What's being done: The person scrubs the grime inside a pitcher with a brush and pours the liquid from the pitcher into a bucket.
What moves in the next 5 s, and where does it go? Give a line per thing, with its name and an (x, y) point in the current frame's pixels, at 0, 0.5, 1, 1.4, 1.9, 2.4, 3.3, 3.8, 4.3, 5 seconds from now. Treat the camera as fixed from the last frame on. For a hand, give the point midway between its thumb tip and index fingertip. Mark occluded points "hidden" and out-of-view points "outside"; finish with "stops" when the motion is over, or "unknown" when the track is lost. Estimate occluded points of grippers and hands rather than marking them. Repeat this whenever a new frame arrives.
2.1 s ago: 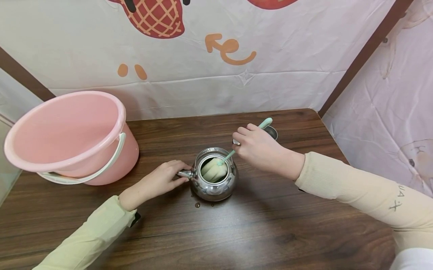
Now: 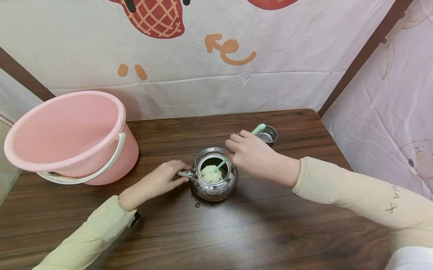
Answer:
sponge brush with mint green handle: (223, 163) (228, 163) (232, 161) (232, 159) (231, 160) (227, 164) (221, 161) (222, 157) (226, 155) (231, 156)
right hand: (224, 153) (230, 153) (232, 153) (235, 151) (232, 152) (230, 153) (222, 152) (223, 148) (228, 147) (232, 147)

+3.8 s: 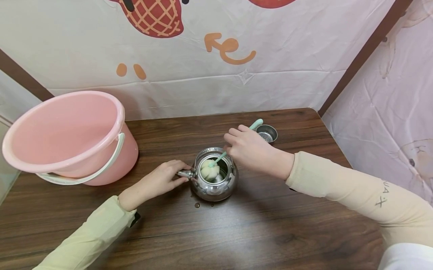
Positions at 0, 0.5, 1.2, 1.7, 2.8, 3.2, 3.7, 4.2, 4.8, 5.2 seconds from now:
sponge brush with mint green handle: (221, 157) (226, 155) (231, 156) (230, 155) (221, 156) (221, 159) (222, 162) (228, 163) (232, 161) (233, 159)
right hand: (222, 148) (227, 147) (232, 147) (231, 146) (223, 148) (222, 150) (223, 153) (229, 153) (233, 152) (235, 152)

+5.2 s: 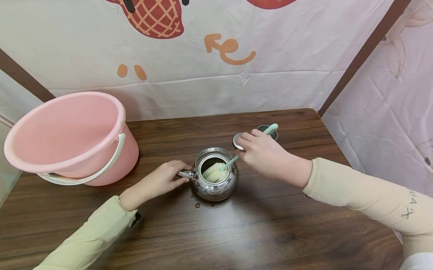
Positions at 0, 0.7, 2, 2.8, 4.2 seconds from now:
sponge brush with mint green handle: (233, 160) (231, 162) (221, 160) (225, 155) (230, 156)
right hand: (235, 152) (231, 153) (223, 151) (226, 147) (230, 148)

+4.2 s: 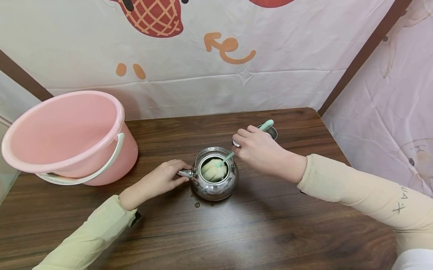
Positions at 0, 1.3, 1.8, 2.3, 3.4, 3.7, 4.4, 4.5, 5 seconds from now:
sponge brush with mint green handle: (229, 156) (235, 152) (240, 150) (247, 147) (255, 144) (256, 144) (259, 141) (260, 141) (264, 139)
right hand: (229, 148) (236, 142) (241, 141) (247, 140) (255, 141) (256, 141) (261, 141) (262, 142) (268, 141)

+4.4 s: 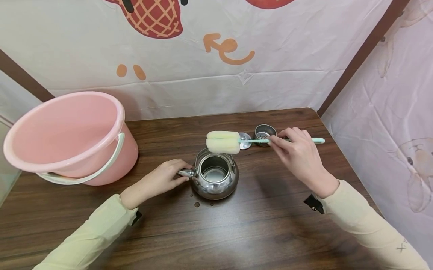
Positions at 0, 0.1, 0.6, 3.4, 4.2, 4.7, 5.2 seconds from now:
sponge brush with mint green handle: (258, 141) (259, 141) (263, 138) (306, 134) (316, 138) (318, 143) (320, 146)
right hand: (260, 141) (261, 141) (267, 140) (307, 137) (318, 142) (319, 147) (321, 151)

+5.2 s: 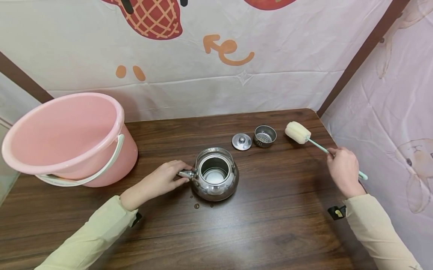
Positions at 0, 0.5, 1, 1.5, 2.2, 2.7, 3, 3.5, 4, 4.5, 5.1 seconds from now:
sponge brush with mint green handle: (319, 147) (317, 149) (314, 155) (312, 160) stops
right hand: (320, 152) (318, 155) (313, 162) (309, 167) (308, 168) (306, 163) (299, 157) (279, 156) (265, 158) (250, 164) (233, 172)

